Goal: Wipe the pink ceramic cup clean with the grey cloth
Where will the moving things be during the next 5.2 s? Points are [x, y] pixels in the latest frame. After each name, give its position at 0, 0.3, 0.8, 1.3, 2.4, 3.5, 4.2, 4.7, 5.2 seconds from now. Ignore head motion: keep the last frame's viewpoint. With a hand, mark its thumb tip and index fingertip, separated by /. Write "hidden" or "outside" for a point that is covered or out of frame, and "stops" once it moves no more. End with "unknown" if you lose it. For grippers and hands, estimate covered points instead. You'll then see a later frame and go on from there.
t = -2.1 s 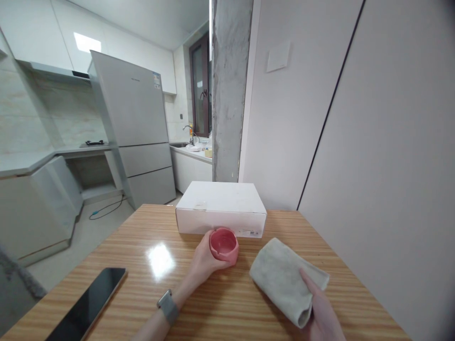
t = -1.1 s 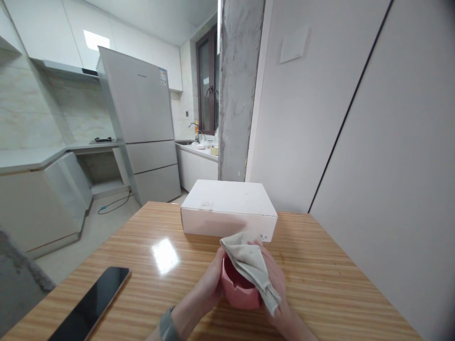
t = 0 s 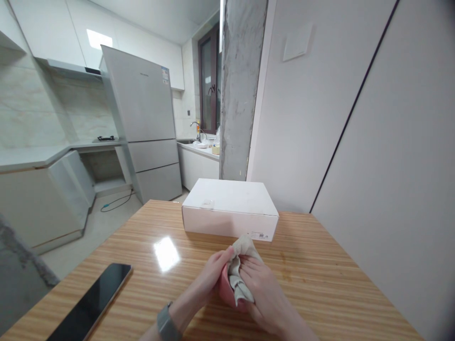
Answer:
pink ceramic cup: [227, 284] [229, 279] [231, 269] [231, 268] [230, 281] hidden [230, 275] [228, 286] [230, 274]
grey cloth: [241, 266] [245, 267] [247, 263] [247, 264] [246, 269] [248, 272] [247, 275] [243, 278] [247, 273]
left hand: [235, 248]/[241, 261] [234, 248]/[243, 261] [238, 251]/[248, 254] [239, 255]/[242, 260] [237, 252]/[238, 263] unknown
right hand: [233, 296]/[225, 277] [237, 299]/[229, 282] [240, 286]/[234, 281] [239, 289]/[232, 282] [245, 306]/[235, 290] [243, 300]/[233, 289] [243, 303]/[233, 290] [236, 308]/[229, 295] [241, 304]/[236, 295]

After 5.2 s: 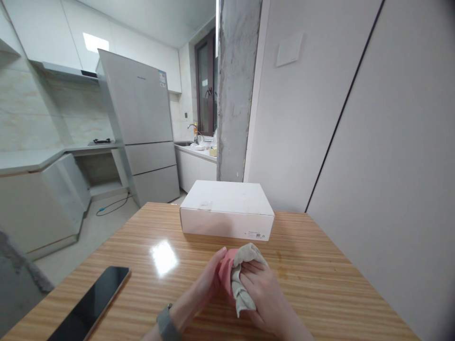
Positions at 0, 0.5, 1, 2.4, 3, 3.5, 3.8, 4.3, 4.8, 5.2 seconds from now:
pink ceramic cup: [227, 273] [231, 262] [226, 283] [229, 266] [226, 280] [228, 270] [229, 264] [230, 260] [239, 282] [240, 280]
grey cloth: [243, 271] [246, 265] [242, 272] [244, 268] [241, 277] [243, 274] [245, 267] [261, 259] [261, 271] [259, 264]
left hand: [228, 250]/[243, 261] [236, 264]/[236, 257] [234, 256]/[238, 265] [234, 258]/[243, 248] [233, 254]/[233, 265] unknown
right hand: [238, 301]/[233, 293] [238, 290]/[229, 277] [240, 311]/[230, 292] [236, 294]/[229, 284] [234, 303]/[228, 294] [239, 297]/[232, 292] [236, 286]/[227, 276] [264, 244]/[253, 242] [252, 249]/[241, 255] [253, 249]/[243, 253]

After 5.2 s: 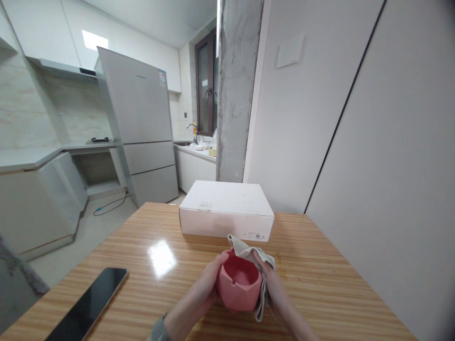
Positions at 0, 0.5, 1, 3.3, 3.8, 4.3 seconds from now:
pink ceramic cup: [240, 281] [241, 281] [237, 268] [244, 282] [241, 271] [241, 275]
left hand: [229, 252]/[237, 253] [226, 250]/[243, 262] [227, 250]/[232, 254] [226, 255]/[238, 267] unknown

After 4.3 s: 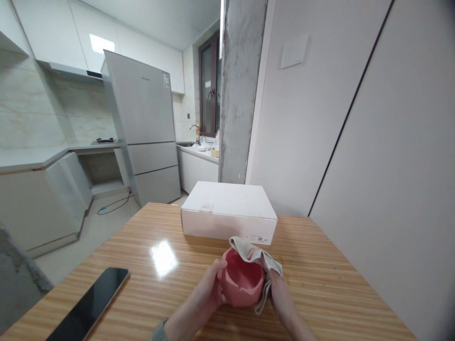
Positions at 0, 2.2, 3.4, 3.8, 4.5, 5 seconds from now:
pink ceramic cup: [242, 278] [245, 288] [246, 284] [245, 273] [247, 278] [243, 272]

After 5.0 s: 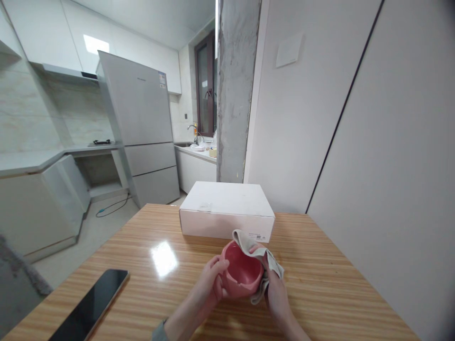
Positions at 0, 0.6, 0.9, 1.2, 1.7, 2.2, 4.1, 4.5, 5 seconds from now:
pink ceramic cup: [242, 270] [240, 268] [244, 276] [244, 274] [245, 275] [246, 284] [240, 271] [237, 267] [242, 260]
left hand: [230, 260]/[235, 257] [231, 259]/[237, 256] [227, 253]/[238, 266] [234, 260]/[237, 259] [235, 262]/[237, 262] [232, 263]/[241, 270] [243, 289]/[233, 245] [229, 260]/[238, 250] [226, 253]/[236, 249]

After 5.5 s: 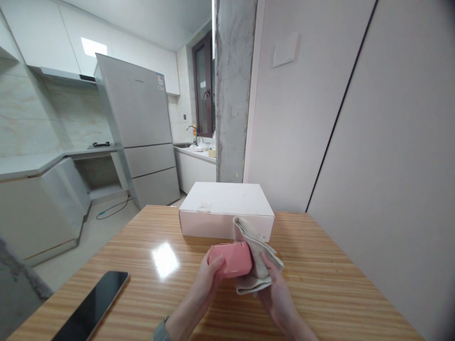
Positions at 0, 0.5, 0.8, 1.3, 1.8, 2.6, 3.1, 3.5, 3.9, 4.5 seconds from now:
pink ceramic cup: [232, 260] [238, 257] [233, 259] [238, 254] [229, 258] [229, 260] [241, 255] [234, 258] [237, 253] [231, 254]
grey cloth: [263, 257] [260, 259] [258, 261] [262, 262] [259, 263] [254, 266] [261, 264] [257, 268] [259, 266] [255, 270]
left hand: [222, 254]/[228, 247] [220, 253]/[229, 245] [219, 254]/[228, 245] [222, 250]/[229, 243] [221, 253]/[223, 240] [222, 252]/[220, 240] [222, 251]/[225, 239] [223, 255]/[230, 246] [218, 247]/[223, 240] [224, 250]/[222, 240]

